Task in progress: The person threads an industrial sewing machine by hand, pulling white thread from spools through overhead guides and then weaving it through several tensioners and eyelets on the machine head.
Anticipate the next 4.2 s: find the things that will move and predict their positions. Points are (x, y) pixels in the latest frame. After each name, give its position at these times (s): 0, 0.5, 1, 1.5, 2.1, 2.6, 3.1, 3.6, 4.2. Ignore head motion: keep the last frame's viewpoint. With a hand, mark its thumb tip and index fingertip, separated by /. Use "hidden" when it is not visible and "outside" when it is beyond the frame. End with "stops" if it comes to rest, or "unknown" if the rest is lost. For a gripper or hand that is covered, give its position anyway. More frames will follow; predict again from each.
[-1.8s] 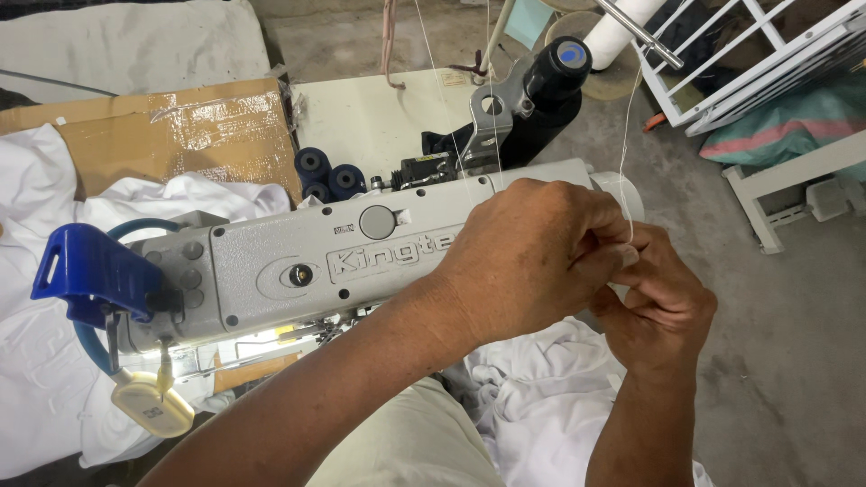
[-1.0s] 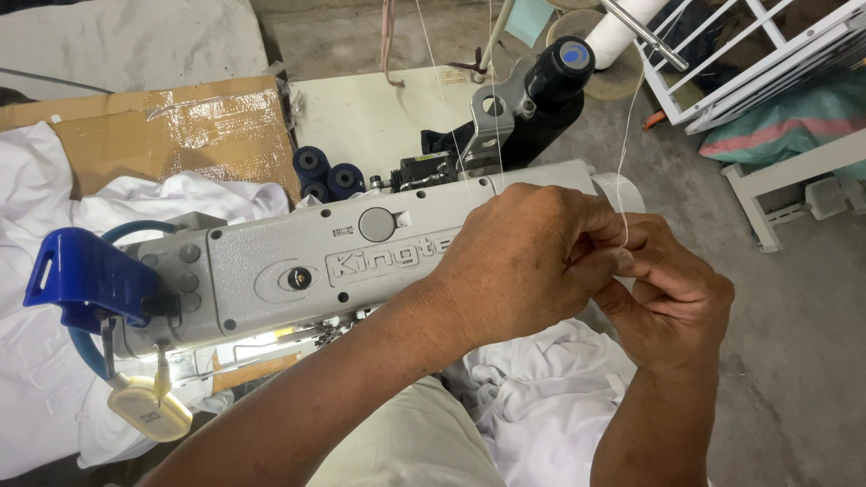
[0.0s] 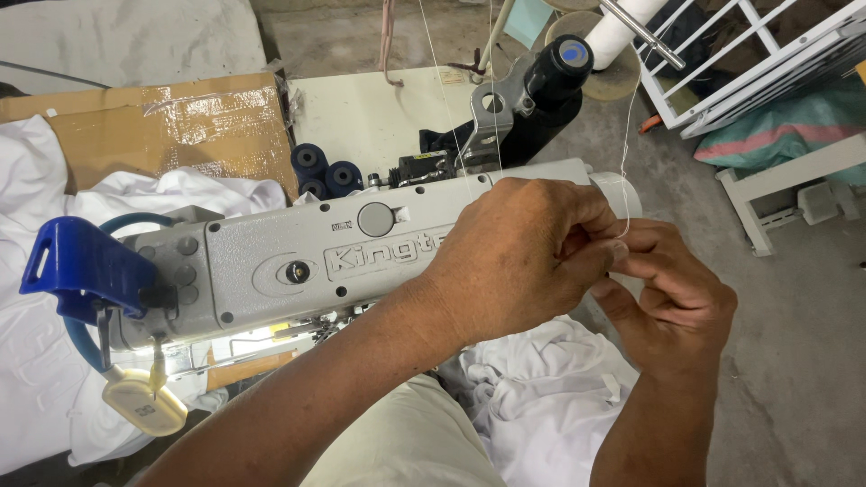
left hand: (597, 251)/(603, 251) (581, 257)/(573, 268) (591, 254)/(566, 270) (576, 267)/(571, 271) (585, 260)/(580, 265) (589, 262)/(582, 266) (579, 265)/(574, 268) (583, 263)/(566, 268) (586, 269)/(568, 270)
right hand: (592, 282)/(600, 260) (576, 292)/(586, 270) (595, 288)/(600, 262) (578, 285)/(588, 272) (605, 288)/(608, 263) (576, 280)/(589, 269) (604, 288)/(607, 265) (586, 284)/(599, 271) (592, 283)/(601, 271)

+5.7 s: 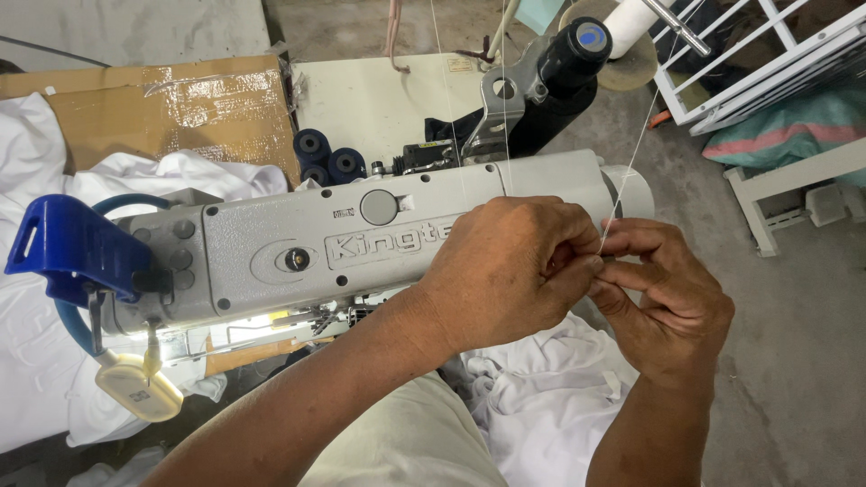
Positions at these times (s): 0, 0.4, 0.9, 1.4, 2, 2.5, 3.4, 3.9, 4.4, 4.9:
left hand: (578, 269)/(570, 272) (591, 266)/(580, 271) (578, 260)/(583, 261) (580, 265)/(574, 266) (588, 261)/(585, 263) (580, 266)/(578, 265) (586, 269)/(576, 271) stops
right hand: (588, 285)/(594, 267) (622, 284)/(622, 261) (606, 286)/(609, 264) (582, 289)/(597, 270) (589, 283)/(604, 265) (597, 284)/(609, 273) (595, 285)/(604, 271) (592, 288)/(605, 264) (582, 287)/(591, 272) (609, 278)/(614, 260)

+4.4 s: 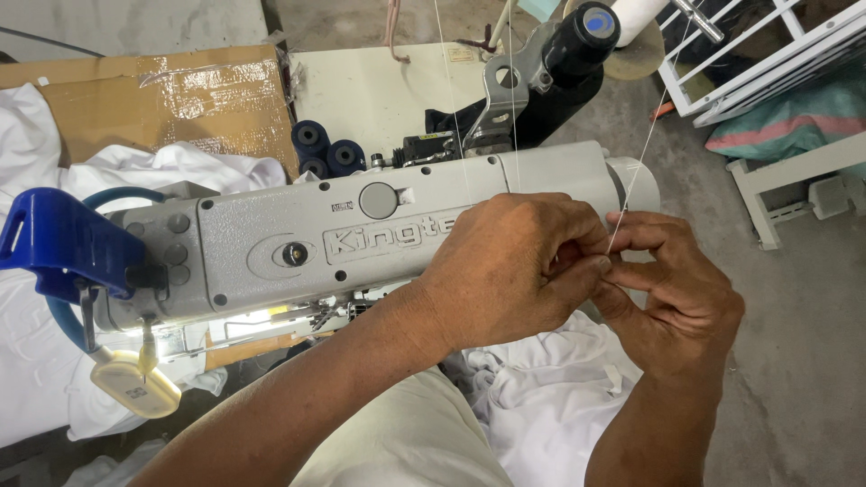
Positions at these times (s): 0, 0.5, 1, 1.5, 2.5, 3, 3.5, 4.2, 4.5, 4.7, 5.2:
left hand: (591, 266)/(580, 270) (594, 264)/(584, 269) (590, 270)/(585, 269) (593, 264)/(585, 269) (585, 263)/(578, 267) (594, 258)/(585, 261) (587, 256)/(588, 257) (598, 258)/(592, 257) (598, 258)/(591, 257) (598, 261)/(594, 259) (593, 266)/(596, 262)
right hand: (587, 283)/(596, 268) (615, 274)/(620, 256) (598, 273)/(612, 268) (627, 278)/(624, 256) (593, 285)/(601, 262) (589, 301)/(610, 265) (588, 277)/(600, 267) (605, 288)/(620, 264) (605, 292)/(622, 268) (592, 281)/(615, 256) (601, 274)/(613, 267)

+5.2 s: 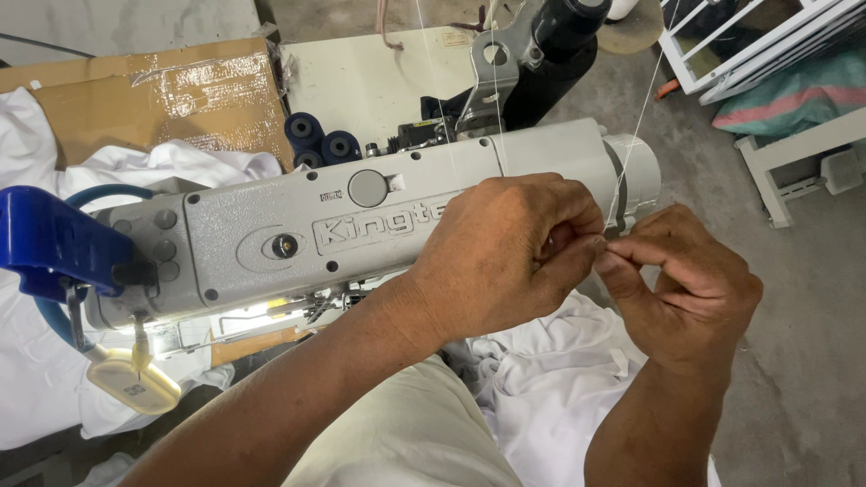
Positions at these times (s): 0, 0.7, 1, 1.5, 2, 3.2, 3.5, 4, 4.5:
right hand: (597, 256)/(610, 250) (595, 245)/(608, 246) (600, 241)/(610, 239) (592, 251)/(604, 249) (603, 263)/(615, 244) (587, 258)/(603, 244) (596, 262)/(610, 243) (597, 256)/(616, 231) (588, 252)/(600, 241)

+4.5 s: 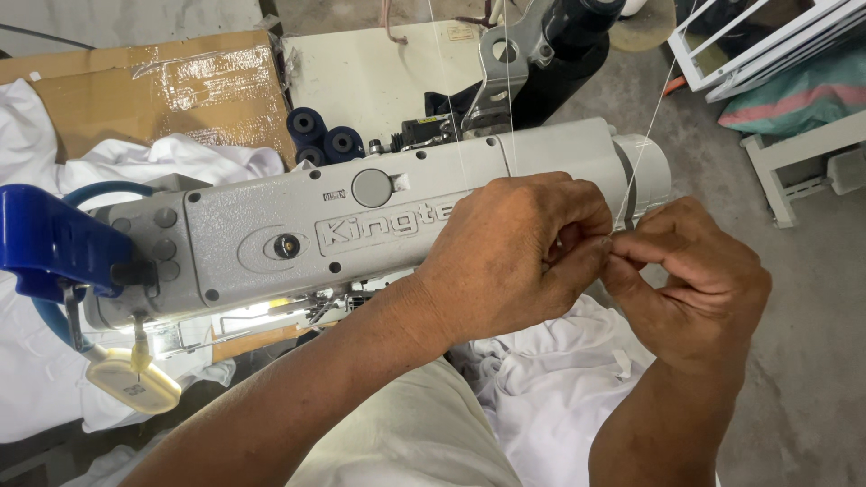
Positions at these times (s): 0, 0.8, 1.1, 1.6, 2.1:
white sewing thread: (641, 149) (639, 148) (640, 152) (635, 153) (627, 170)
right hand: (598, 256)/(610, 244) (627, 272)/(634, 255) (554, 283)/(560, 282) (551, 278)/(567, 298) (557, 296)/(576, 310)

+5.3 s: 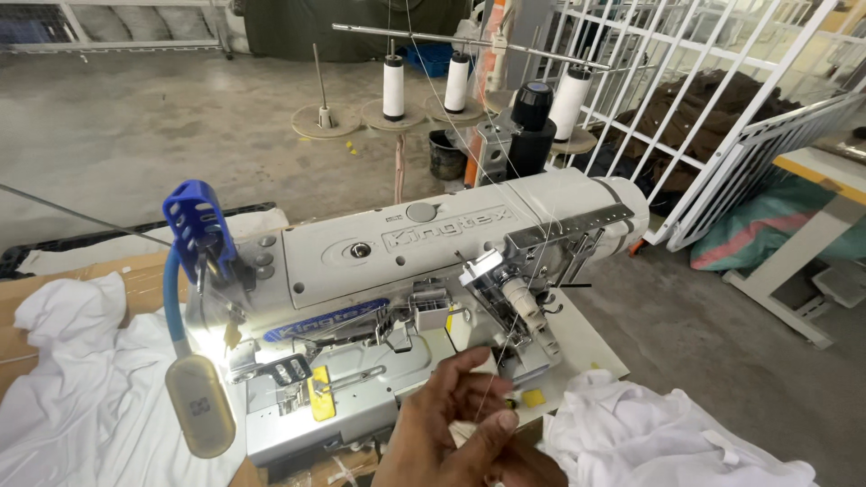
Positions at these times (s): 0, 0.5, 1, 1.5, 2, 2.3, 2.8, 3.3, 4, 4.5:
white sewing thread: (506, 346) (602, 309) (574, 334) (583, 327) (633, 309) (637, 314) (664, 310) (677, 310) (664, 318) (651, 345)

